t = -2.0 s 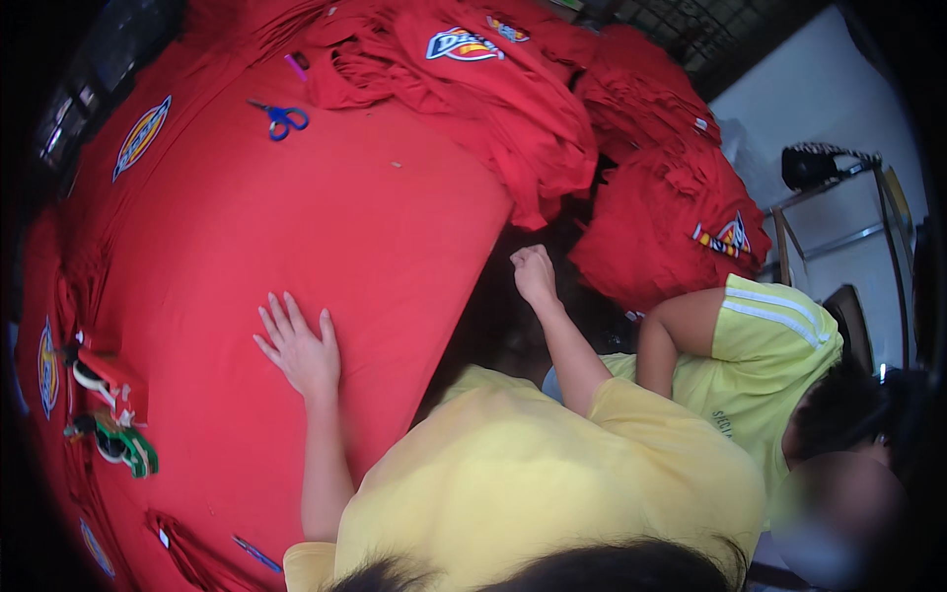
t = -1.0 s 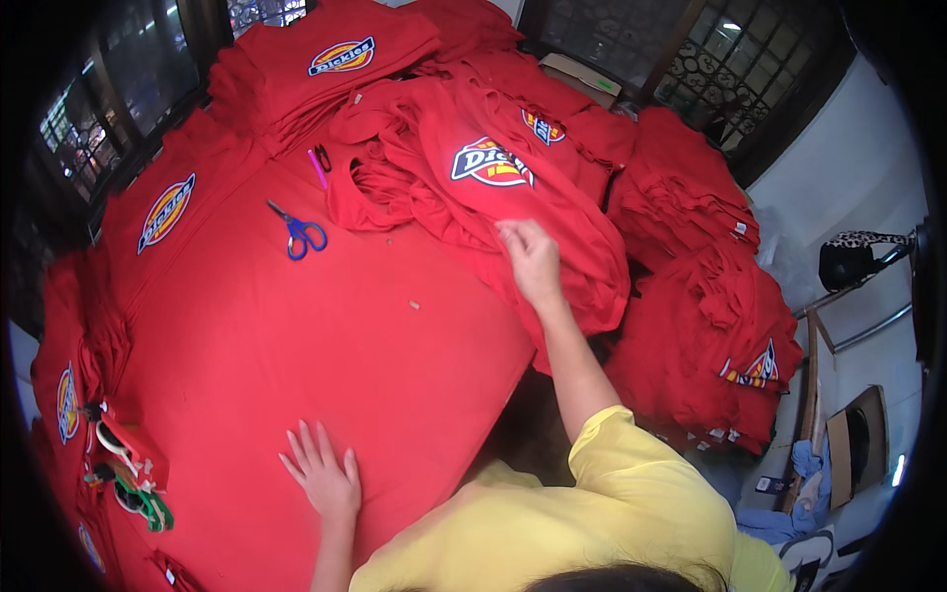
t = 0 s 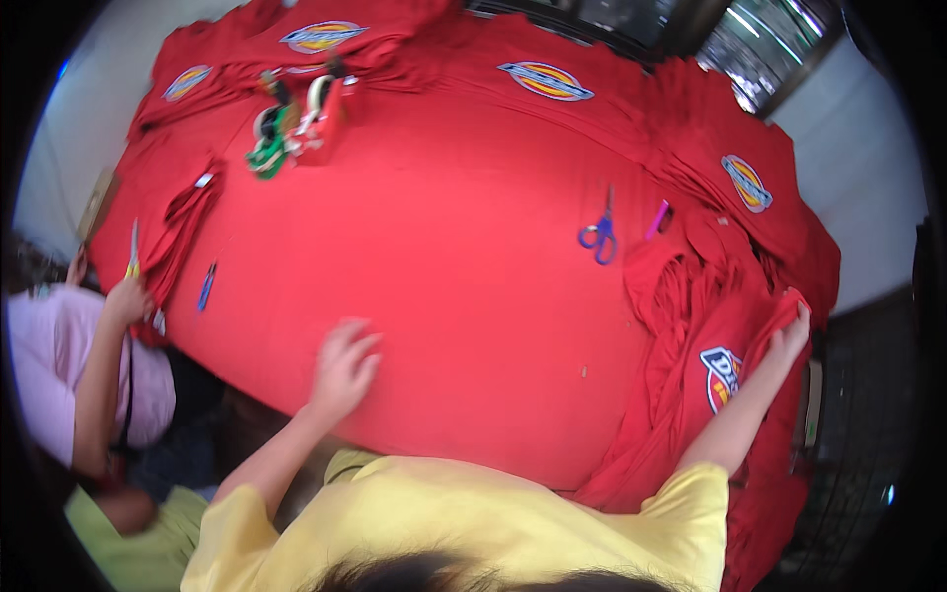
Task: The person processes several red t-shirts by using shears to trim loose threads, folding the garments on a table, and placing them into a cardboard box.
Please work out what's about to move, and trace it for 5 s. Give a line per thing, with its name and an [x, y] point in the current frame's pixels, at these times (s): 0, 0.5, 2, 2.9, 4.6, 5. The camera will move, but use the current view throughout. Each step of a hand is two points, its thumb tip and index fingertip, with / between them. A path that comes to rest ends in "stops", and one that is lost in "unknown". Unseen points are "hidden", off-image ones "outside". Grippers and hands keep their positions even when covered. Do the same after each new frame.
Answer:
red Dickies sleeveless shirt: [725, 388] [621, 445] [403, 466] [425, 386] stops
left hand: [373, 362]/[373, 339] [502, 386]/[519, 352] [277, 424]/[293, 427] [347, 248]/[346, 238] [377, 227]/[371, 232] [381, 229]/[367, 224]
right hand: [798, 298]/[793, 288] [742, 418]/[743, 375] [537, 502]/[517, 480] [568, 285]/[559, 282] [556, 259]/[563, 265] [540, 255]/[554, 256]

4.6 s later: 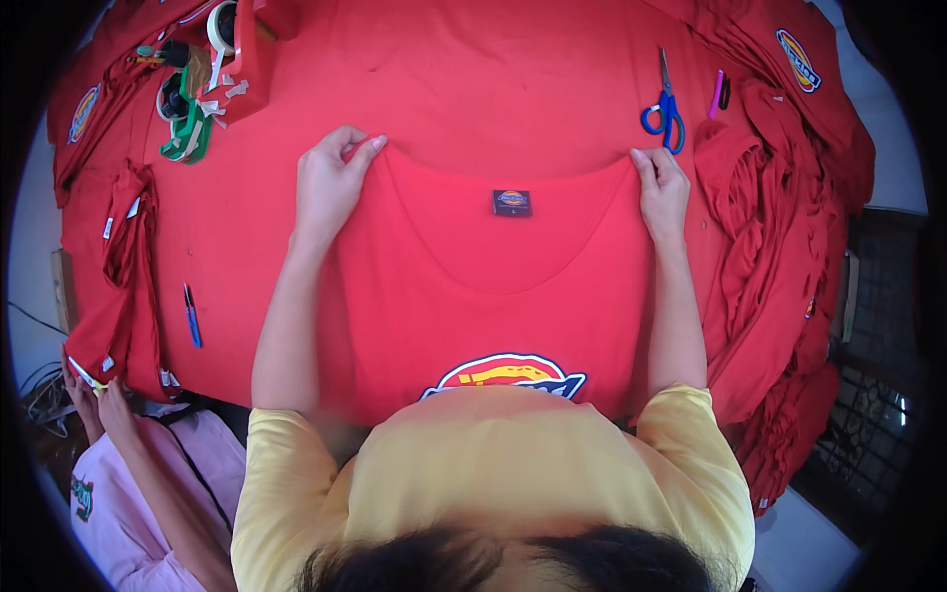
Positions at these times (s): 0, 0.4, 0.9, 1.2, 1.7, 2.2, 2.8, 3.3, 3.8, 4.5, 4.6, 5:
red Dickies sleeveless shirt: [500, 326] [498, 324] [496, 315] [488, 314] [469, 325] [475, 325] [473, 330] [513, 342] [556, 335] [545, 343] [548, 342] [493, 341]
left hand: [382, 149]/[374, 157] [386, 148]/[365, 147] [361, 151]/[339, 159] [345, 236]/[331, 250] [354, 205]/[364, 194] [366, 237]/[362, 216] [390, 416]/[396, 405] [404, 429]/[397, 413] [468, 421]/[478, 408] [465, 377]/[465, 370] [462, 372]/[460, 364] [308, 368]/[303, 362]
right hand: [629, 153]/[636, 158] [609, 148]/[625, 148] [662, 135]/[663, 141] [468, 178]/[451, 170] [404, 175]/[401, 167] [407, 192]/[411, 180] [374, 153]/[388, 137] [501, 136]/[489, 128] [600, 183]/[585, 161] [492, 383]/[482, 373] [496, 378]/[484, 369] [576, 359]/[579, 343]

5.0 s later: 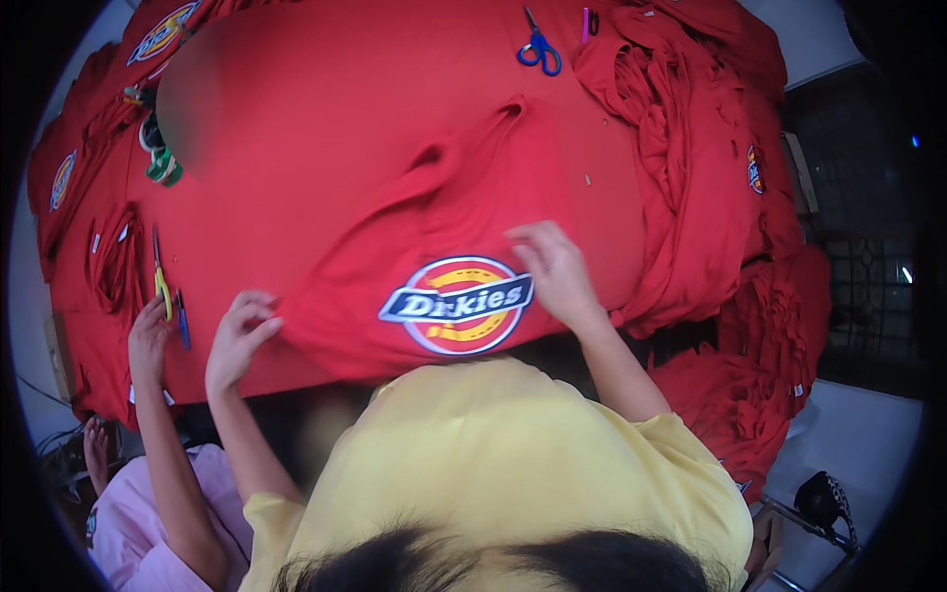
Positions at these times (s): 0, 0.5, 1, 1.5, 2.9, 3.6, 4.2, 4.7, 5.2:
red Dickies sleeveless shirt: [444, 266] [472, 247] [429, 235] [413, 252] [407, 219] [406, 227] [406, 218] [413, 229] [408, 221]
left hand: [282, 323]/[277, 322] [544, 121]/[545, 106] [411, 90]/[423, 81] [477, 304]/[470, 299] [241, 124]/[236, 113] [292, 109]/[287, 116] [299, 100]/[278, 109] [264, 132]/[247, 153] [272, 128]/[291, 130]
right hand: [519, 251]/[519, 239] [542, 265]/[555, 267] [520, 324]/[497, 303] [509, 278]/[487, 267] [518, 66]/[511, 66] [455, 67]/[467, 59] [468, 62]/[483, 58] [522, 79]/[534, 85] [514, 79]/[529, 82]

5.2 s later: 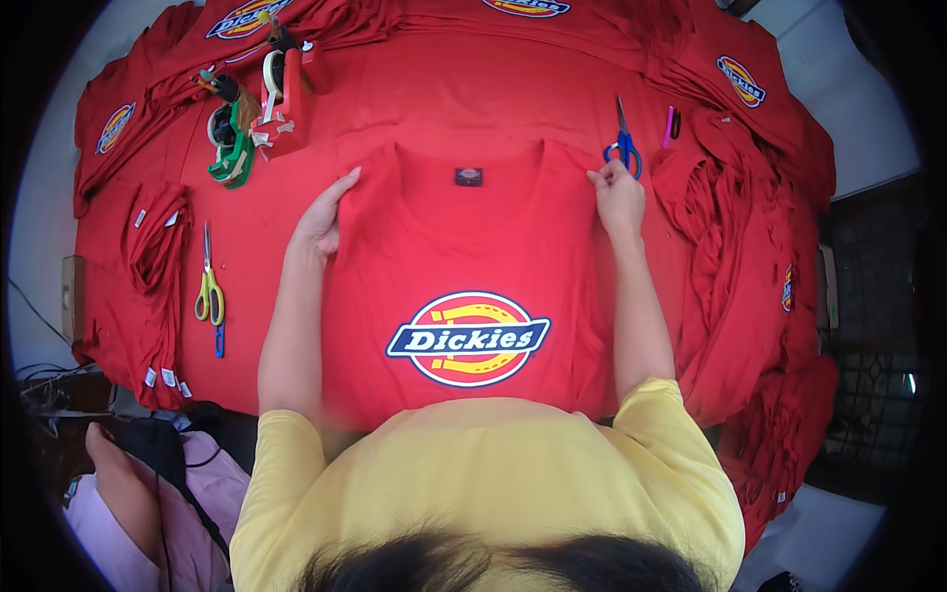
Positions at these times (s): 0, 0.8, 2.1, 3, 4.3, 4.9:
red Dickies sleeveless shirt: [468, 296] [467, 299] [475, 340] [457, 212] [488, 495] [467, 262]
left hand: [350, 169]/[367, 174] [394, 180]/[416, 197] [350, 365]/[343, 347] [289, 117]/[264, 81] [160, 496]/[138, 435] [335, 303]/[314, 260]
right hand: [592, 172]/[605, 178] [537, 196]/[531, 210] [612, 321]/[605, 310] [658, 133]/[662, 110] [818, 391]/[818, 364] [604, 329]/[603, 302]

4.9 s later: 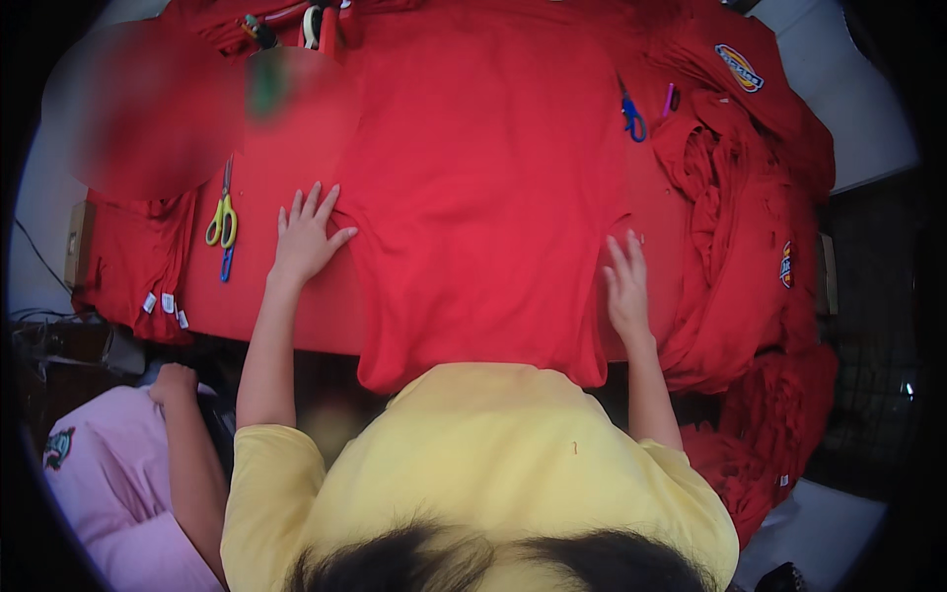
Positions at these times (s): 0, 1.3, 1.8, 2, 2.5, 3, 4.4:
red Dickies sleeveless shirt: [481, 200] [491, 221] [464, 201] [473, 191] [501, 173] [498, 162] [788, 56]
left hand: [350, 227]/[335, 186] [310, 311]/[319, 306] [339, 242]/[338, 247] [340, 247]/[339, 247] [338, 148]/[342, 161] [328, 165]/[336, 157] [734, 11]/outside
right hand: [610, 274]/[609, 246] [645, 356]/[638, 356] [538, 119]/[544, 118] [587, 96]/[585, 109] [609, 251]/[614, 242] [607, 237]/[611, 215] [855, 125]/[855, 126]

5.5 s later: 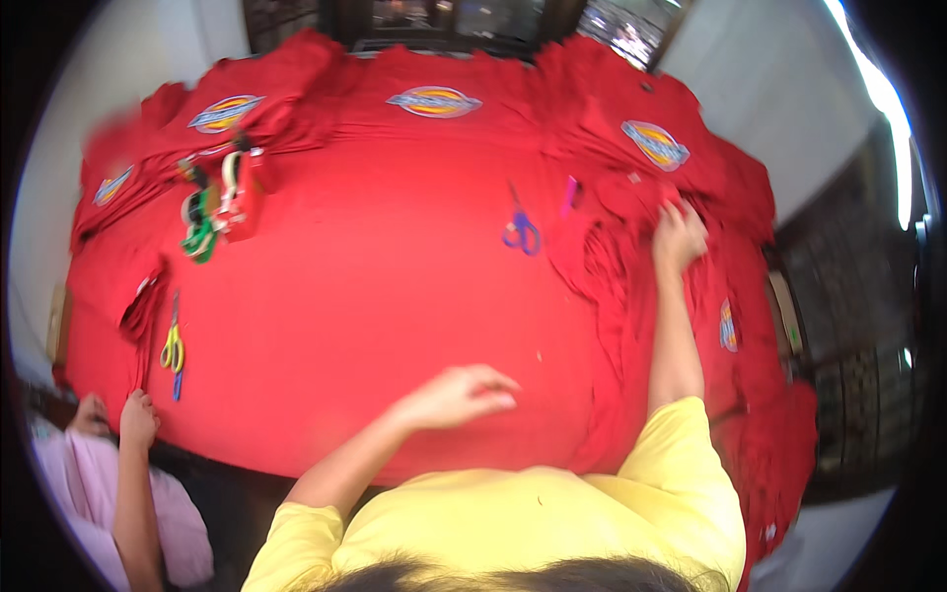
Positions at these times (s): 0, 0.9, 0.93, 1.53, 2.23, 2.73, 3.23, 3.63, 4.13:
red Dickies sleeveless shirt: [651, 311] [439, 378] [425, 367] [460, 434] [444, 506] [442, 486] [461, 491] [445, 464] [407, 486]
left hand: [509, 396]/[515, 384] [302, 347]/[309, 337] [287, 342]/[294, 334] [374, 374]/[392, 351] [390, 513]/[399, 495] [342, 504]/[352, 492] [324, 510]/[324, 496] [312, 491]/[344, 478] [231, 537]/[238, 480]
right hand: [662, 213]/[664, 209] [465, 269]/[476, 259] [468, 259]/[477, 251] [422, 492]/[409, 477] [502, 522]/[486, 513] [542, 466]/[508, 472] [588, 479]/[542, 476] [586, 429]/[561, 426] [637, 477]/[599, 450]

